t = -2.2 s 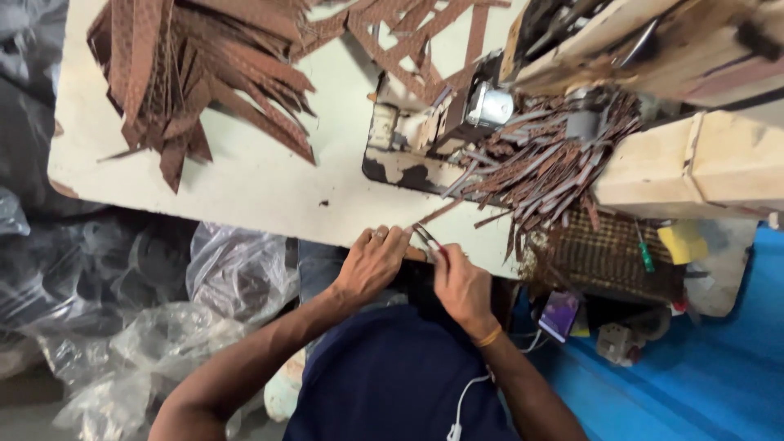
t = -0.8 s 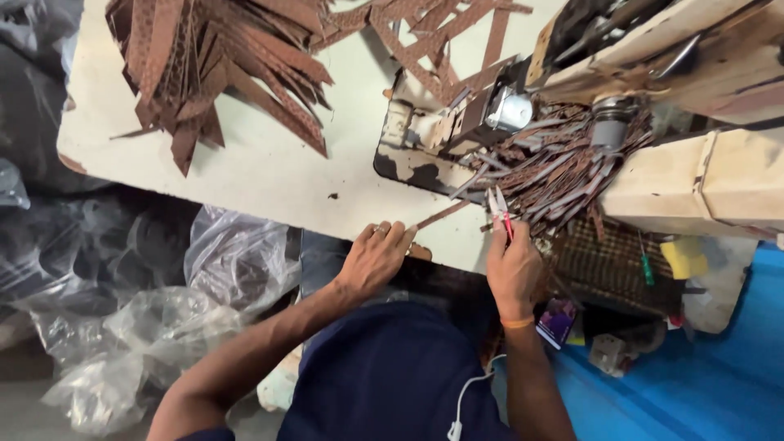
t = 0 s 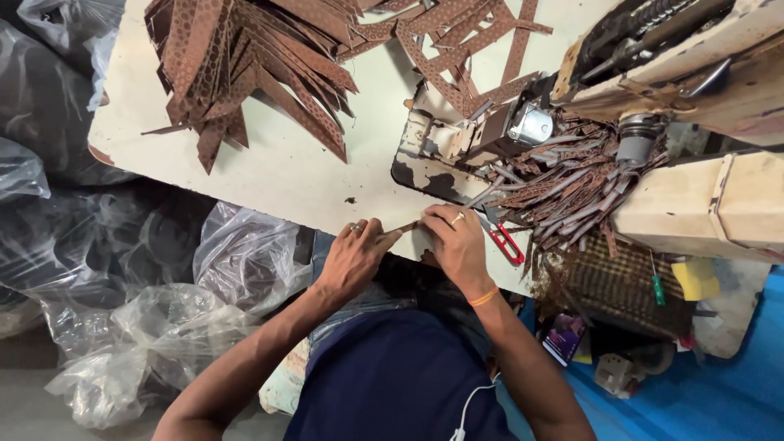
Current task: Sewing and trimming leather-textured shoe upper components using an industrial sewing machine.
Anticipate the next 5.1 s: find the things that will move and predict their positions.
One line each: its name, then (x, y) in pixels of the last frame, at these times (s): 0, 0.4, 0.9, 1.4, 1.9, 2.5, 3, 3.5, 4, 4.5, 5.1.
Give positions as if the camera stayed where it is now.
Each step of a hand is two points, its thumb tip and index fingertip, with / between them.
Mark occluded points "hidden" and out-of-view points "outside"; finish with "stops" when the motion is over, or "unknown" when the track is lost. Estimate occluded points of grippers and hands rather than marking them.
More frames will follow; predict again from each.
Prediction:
thin brown leather strip: (407, 228) (401, 231) (413, 213) (457, 228) (505, 223) (536, 248) (524, 249) (530, 249) (528, 245) (597, 162) (585, 44)
V-shaped brown textured leather piece: (198, 31) (198, 31) outside (439, 190) (477, 236) (482, 274) (479, 287) (478, 289) (479, 280) (495, 214) (512, 132)
left hand: (381, 250)/(395, 228) (379, 244)/(397, 227) outside (415, 182)/(421, 180) (463, 223)/(466, 219) (471, 265)/(475, 252) (466, 275)/(467, 263) (467, 279)/(459, 264) (464, 267)/(459, 256) (493, 202)/(485, 162) (507, 123)/(493, 110)
right hand: (430, 228)/(426, 219) (418, 233)/(421, 215) (439, 239)/(433, 230) (456, 231)/(450, 212) (468, 253)/(464, 233) (488, 247)/(485, 238) (482, 250)/(483, 242) (487, 238)/(500, 233) (489, 228)/(493, 221) (485, 227)/(508, 197) (506, 139)/(522, 118)

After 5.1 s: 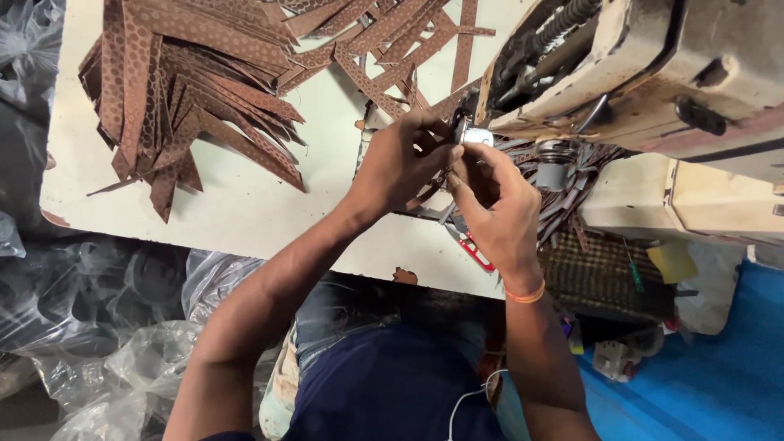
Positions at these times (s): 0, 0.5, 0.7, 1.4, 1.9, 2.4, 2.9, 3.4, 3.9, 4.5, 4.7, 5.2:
red thread snips: (472, 250) (472, 250) (472, 250) (472, 250) (472, 248) (460, 265) (432, 238) (429, 223) (436, 229) (446, 232) stops
thin brown leather strip: (457, 137) (451, 147) (454, 148) (440, 143) (423, 171) (423, 171) (423, 171) (446, 148) (459, 134) (467, 132) (473, 162) hidden
V-shaped brown textured leather piece: (459, 162) (470, 149) (472, 145) (463, 162) (463, 162) (463, 162) (463, 162) (463, 162) (438, 128) (442, 101) (440, 84) (413, 46)
V-shaped brown textured leather piece: (374, 92) (374, 92) (374, 92) (374, 92) (396, 144) (391, 154) (376, 188) (393, 84) hidden hidden hidden hidden
left hand: (455, 151)/(441, 136) (453, 153)/(445, 120) (451, 151)/(448, 114) (466, 194)/(441, 143) (415, 148)/(410, 117) (388, 175)/(383, 165) (360, 206)/(357, 189) (418, 103)/(425, 100) (445, 183)/(438, 144) (457, 163)/(453, 130) (441, 122)/(454, 124) (418, 77)/(429, 103)
right hand: (453, 171)/(466, 147) (465, 163)/(481, 133) (469, 160)/(484, 131) (504, 241)/(510, 233) (471, 254)/(477, 244) (471, 251)/(460, 250) (431, 208)/(420, 222) (419, 227)/(433, 215) (426, 230)/(435, 215) (546, 238)/(554, 228) unknown

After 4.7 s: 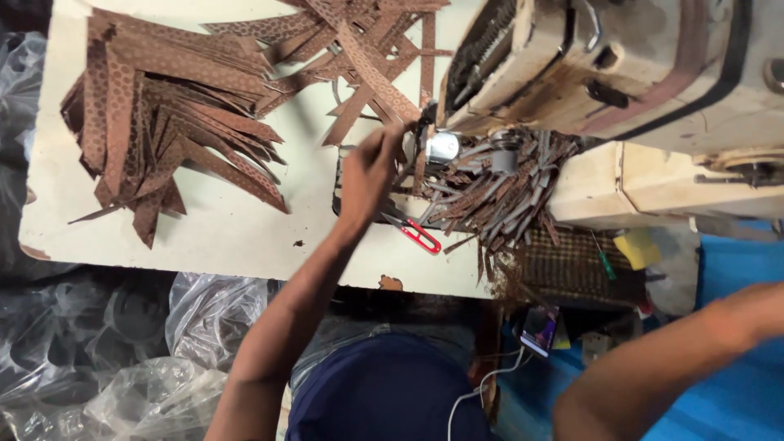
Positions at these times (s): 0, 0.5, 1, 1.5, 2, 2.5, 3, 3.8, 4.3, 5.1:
red thread snips: (414, 233) (414, 233) (414, 233) (414, 233) (414, 233) (426, 240) (455, 248) (404, 269) (407, 268) (399, 281)
V-shaped brown textured leather piece: (394, 100) (372, 71) (354, 133) stops
thin brown leather strip: hidden hidden hidden (454, 221) (438, 241) (384, 249) (387, 255) (386, 260) (388, 258) (392, 249)
left hand: (396, 131)/(410, 133) (376, 97)/(389, 119) (406, 220)/(414, 225) (440, 245)/(439, 238) (430, 249)/(433, 243) (354, 273)/(349, 269) (352, 273)/(346, 274) (362, 271)/(353, 270) stops

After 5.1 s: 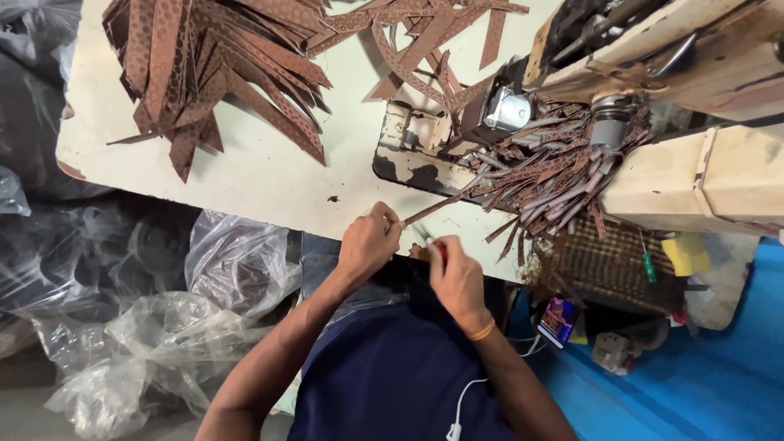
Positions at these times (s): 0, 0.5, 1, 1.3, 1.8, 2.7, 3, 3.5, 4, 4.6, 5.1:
red thread snips: (432, 243) (443, 227) (487, 231) (491, 238) stops
thin brown leather strip: (435, 207) (430, 214) (436, 208) (415, 220) (416, 203) (435, 214) (435, 211) (435, 206) (440, 206) (465, 234) (465, 242)
V-shaped brown textured leather piece: (165, 25) (165, 25) (165, 25) (165, 25) (165, 25) outside (389, 197) (459, 242) (457, 229) (477, 273) (475, 281)
left hand: (401, 222)/(391, 222) (402, 223)/(392, 224) (400, 223)/(392, 224) (401, 221)/(390, 224) (385, 219)/(374, 215) (177, 1)/outside (378, 182)/(388, 195) (440, 239)/(440, 230) (442, 225)/(443, 219) (456, 252)/(462, 240) (455, 266)/(453, 254)
right hand: (426, 248)/(436, 245) (443, 235)/(447, 240) (484, 232)/(500, 222) (415, 228)/(415, 217) (464, 207)/(460, 207) (443, 236)/(436, 229) (442, 233)/(434, 221) (441, 249)/(426, 235) (447, 252)/(440, 234) (472, 231)/(474, 222) (476, 235)/(471, 226)

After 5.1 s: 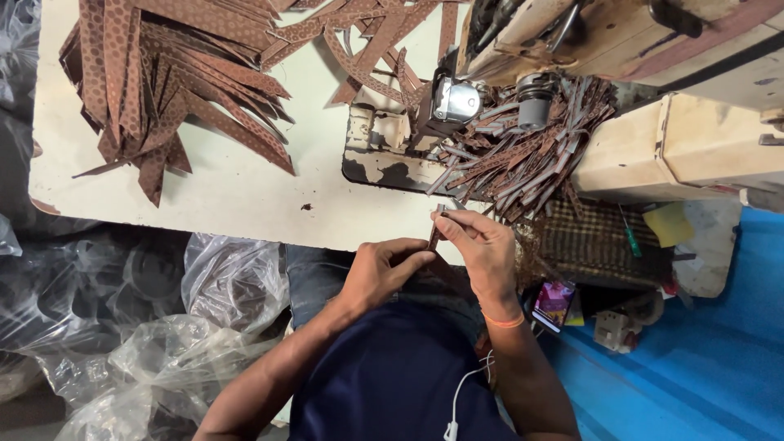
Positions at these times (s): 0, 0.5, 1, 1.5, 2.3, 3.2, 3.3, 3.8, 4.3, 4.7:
red thread snips: (474, 227) (474, 227) (474, 227) (474, 227) (474, 227) (474, 227) (474, 227) (460, 224) (429, 198) (393, 169)
V-shaped brown textured leather piece: (365, 78) (365, 78) (365, 78) (365, 78) (365, 78) hidden hidden hidden (388, 105) (352, 127)
thin brown leather strip: (435, 233) (437, 233) (437, 230) (417, 199) (418, 57) (418, 71) (421, 63) (393, 40) (382, 58) (382, 58)
V-shaped brown textured leather piece: (445, 269) (446, 274) (445, 268) (422, 235) (433, 109) (452, 91) (450, 84) (429, 101) (436, 103) (436, 103)
left hand: (427, 257)/(427, 246) (433, 261)/(421, 251) (433, 258)/(421, 250) (417, 230)/(405, 217) (436, 96)/(421, 84) (430, 102)/(429, 63) (416, 107)/(427, 85) (431, 120)/(421, 80) (407, 95)/(395, 72) (335, 132)/(331, 124)
right hand: (443, 224)/(439, 215) (442, 210)/(458, 200) (445, 205)/(462, 194) (431, 230)/(426, 231) (430, 120)/(443, 78) (451, 110)/(469, 72) (479, 118)/(502, 87) (449, 235)/(469, 220) (475, 216)/(473, 207) (388, 133)/(375, 145)

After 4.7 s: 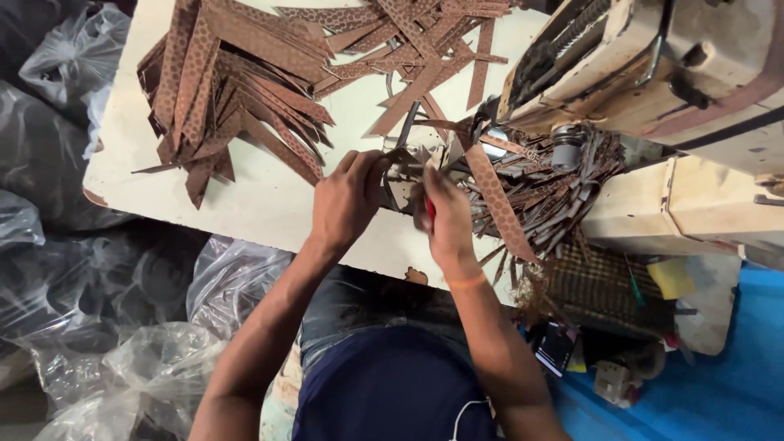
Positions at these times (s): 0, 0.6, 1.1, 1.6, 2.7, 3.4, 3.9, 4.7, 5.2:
red thread snips: (428, 202) (432, 200) (439, 229) (447, 227) (520, 239) (520, 239) (520, 239) (429, 247) (423, 255)
V-shaped brown textured leather piece: (386, 159) (373, 31) hidden hidden hidden hidden hidden hidden hidden
thin brown leather strip: (439, 124) (439, 124) (475, 127) (480, 94) hidden hidden hidden hidden hidden
V-shaped brown textured leather piece: (472, 149) (472, 149) (461, 134) (456, 93) (425, 57) (417, 106) stops
thin brown leather strip: hidden hidden hidden hidden hidden (487, 232) (422, 257) (420, 237) (420, 236)
left hand: (384, 165)/(380, 158) (344, 59)/(353, 28) (461, 170)/(459, 144) (467, 147)/(463, 123) (444, 75)/(445, 97) (483, 246)/(495, 222) (409, 269)/(407, 246) (401, 243)/(390, 240) (394, 250)/(384, 248)
right hand: (428, 171)/(414, 179) (427, 205)/(423, 206) (419, 227)/(426, 218) (434, 230)/(442, 215) outside (493, 236)/(493, 224) (447, 260)/(447, 254) (426, 257)/(435, 256) (428, 259)/(431, 263)

